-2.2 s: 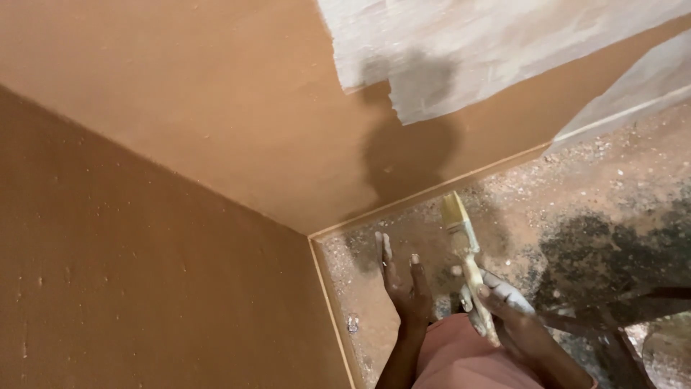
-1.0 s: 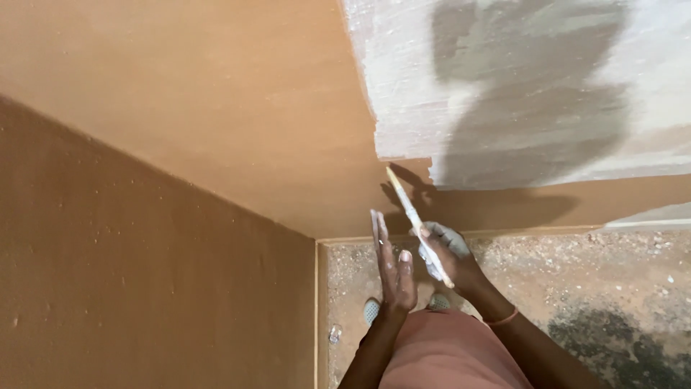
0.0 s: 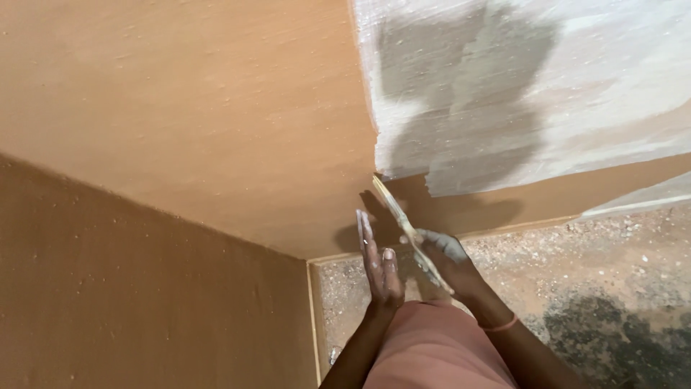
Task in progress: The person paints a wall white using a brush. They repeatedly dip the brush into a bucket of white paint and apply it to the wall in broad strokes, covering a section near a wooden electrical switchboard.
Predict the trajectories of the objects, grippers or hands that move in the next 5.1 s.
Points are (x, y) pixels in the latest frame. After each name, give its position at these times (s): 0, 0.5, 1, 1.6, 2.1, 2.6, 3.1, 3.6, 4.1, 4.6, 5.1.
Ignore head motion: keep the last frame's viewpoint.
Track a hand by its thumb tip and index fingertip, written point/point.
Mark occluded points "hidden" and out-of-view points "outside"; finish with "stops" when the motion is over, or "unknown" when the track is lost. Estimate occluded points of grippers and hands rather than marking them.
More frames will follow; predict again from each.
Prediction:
paintbrush with pale handle: (409, 229) (429, 224) (488, 212) (411, 218) (415, 229) (453, 221) (410, 225) (485, 204) (404, 219) (451, 218) (388, 238)
left hand: (386, 250)/(362, 216) (380, 256)/(358, 223) (379, 262)/(357, 230) (374, 270)/(351, 239) (375, 271)/(352, 239) (376, 276)/(355, 243) stops
right hand: (419, 241)/(404, 241) (442, 237)/(426, 239) (493, 229)/(474, 228) (421, 229)/(407, 229) (425, 244)/(414, 240) (453, 233)/(440, 228) (414, 238)/(402, 234) (480, 221)/(465, 216) (414, 234)/(400, 233) (451, 234)/(436, 229) (397, 249)/(388, 247)

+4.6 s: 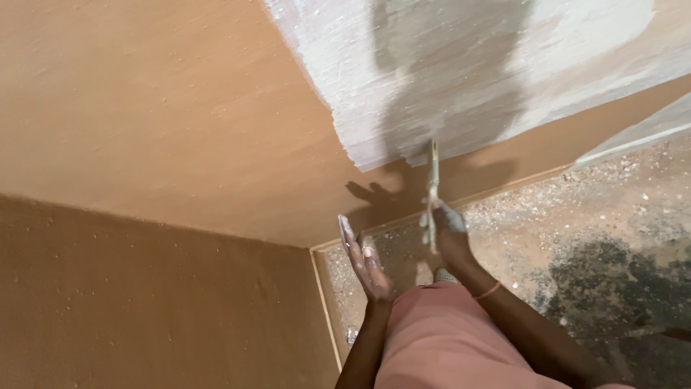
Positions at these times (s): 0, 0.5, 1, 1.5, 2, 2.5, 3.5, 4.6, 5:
paintbrush with pale handle: (433, 190) (377, 219) (404, 213) (408, 209) (415, 204) (400, 205) (386, 203) (396, 203) (411, 197)
left hand: (364, 247)/(342, 220) (362, 252)/(341, 223) (364, 254)/(343, 226) (361, 257)/(339, 231) (370, 258)/(343, 235) (362, 255)/(334, 233) (349, 252)/(326, 230) (363, 251)/(340, 227) (365, 252)/(344, 227)
right hand: (434, 206)/(421, 203) (386, 229)/(379, 228) (411, 226)/(405, 221) (417, 221)/(407, 222) (425, 216)/(413, 219) (409, 217)/(396, 220) (400, 216)/(388, 217) (404, 212)/(396, 214) (414, 215)/(407, 213)

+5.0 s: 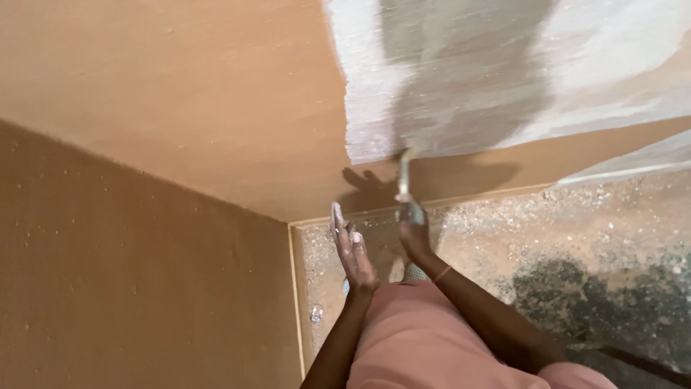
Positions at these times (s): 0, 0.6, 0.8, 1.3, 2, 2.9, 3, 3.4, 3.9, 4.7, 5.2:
paintbrush with pale handle: (404, 188) (433, 192) (391, 196) (442, 196) (429, 177) (370, 189) (382, 183) (514, 158) (389, 198) (403, 206) (448, 162)
left hand: (354, 234)/(335, 207) (346, 232)/(331, 204) (344, 233)/(332, 204) (333, 238)/(323, 209) (321, 244)/(312, 215) (349, 239)/(340, 211) (352, 238)/(342, 211) (353, 238)/(342, 212) (361, 236)/(350, 209) (365, 237)/(355, 210) (368, 236)/(356, 210)
right hand: (404, 206)/(397, 203) (425, 205)/(420, 203) (394, 212)/(393, 211) (433, 202)/(424, 203) (422, 190)/(411, 186) (385, 198)/(371, 197) (396, 195)/(380, 195) (512, 173)/(496, 169) (402, 208)/(389, 208) (408, 210)/(404, 210) (440, 189)/(445, 178)

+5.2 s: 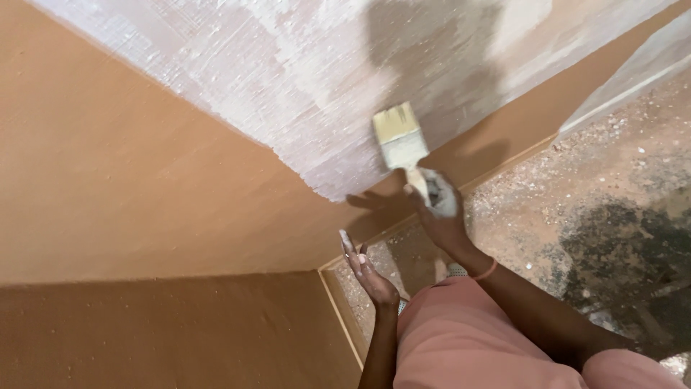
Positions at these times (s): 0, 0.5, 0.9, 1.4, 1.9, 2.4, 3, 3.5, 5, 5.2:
paintbrush with pale handle: (408, 162) (392, 185) (380, 186) (368, 190) (380, 225) (375, 171) (336, 197) (346, 227) (357, 229) (350, 221)
left hand: (359, 257)/(342, 234) (362, 264)/(344, 241) (351, 273)/(333, 252) (340, 268)/(323, 245) (334, 263)/(323, 238) (331, 262)/(321, 237) (324, 267)/(314, 242) (321, 270)/(313, 245) (315, 277)/(306, 252) (315, 276)/(305, 251)
right hand: (408, 190)/(413, 177) (394, 202)/(395, 191) (380, 200)/(376, 201) (379, 202)/(368, 217) (382, 219)/(378, 240) (381, 189)/(371, 209) (345, 205)/(339, 225) (349, 228)/(349, 245) (358, 229)/(359, 247) (353, 227)/(353, 241)

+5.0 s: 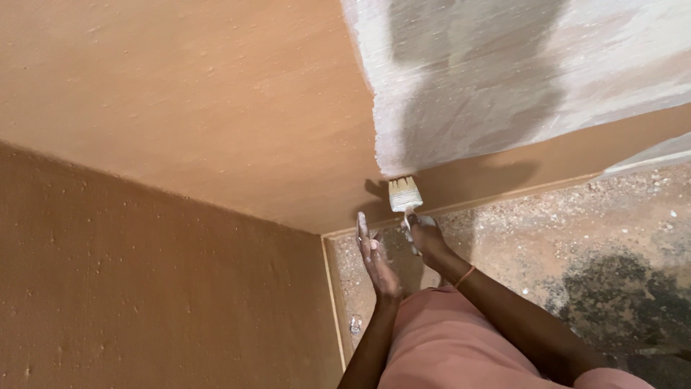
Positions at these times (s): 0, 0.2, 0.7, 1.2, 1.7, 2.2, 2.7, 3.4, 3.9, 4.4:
paintbrush with pale handle: (407, 210) (403, 200) (401, 195) (419, 168) (404, 162) (412, 221) (441, 183) (408, 207) (466, 185) (426, 193)
left hand: (369, 242)/(360, 216) (369, 241)/(360, 215) (370, 245)/(362, 218) (368, 241)/(360, 214) (370, 241)/(360, 215) (369, 240)/(360, 214) (374, 237)/(366, 211) (376, 237)/(369, 210) (379, 239)/(371, 212) (388, 241)/(381, 213)
right hand: (409, 210)/(403, 227) (405, 206)/(399, 220) (406, 202)/(397, 218) (422, 187)/(409, 199) (407, 199)/(414, 182) (414, 233)/(422, 231) (438, 197)/(426, 197) (408, 215)/(405, 218) (457, 194)/(443, 196) (430, 207)/(423, 207)

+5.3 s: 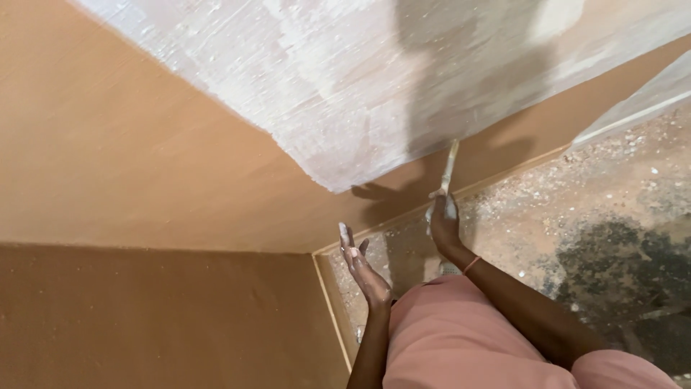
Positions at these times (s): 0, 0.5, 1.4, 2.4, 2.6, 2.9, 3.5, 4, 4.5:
paintbrush with pale handle: (446, 184) (442, 169) (428, 151) (384, 153) (359, 210) (423, 111) (360, 132) (337, 201) (400, 111)
left hand: (352, 250)/(341, 226) (374, 241)/(364, 216) (355, 242)/(349, 218) (334, 246)/(329, 217) (330, 246)/(309, 206) (310, 229)/(286, 161) (279, 239)/(257, 183) (268, 246)/(246, 195) (273, 245)/(252, 199)
right hand: (432, 195)/(423, 199) (438, 185)/(433, 188) (425, 174)/(413, 167) (390, 176)/(381, 166) (373, 207)/(358, 213) (427, 145)/(405, 130) (375, 155)/(355, 158) (334, 211)/(323, 208) (410, 154)/(381, 152)

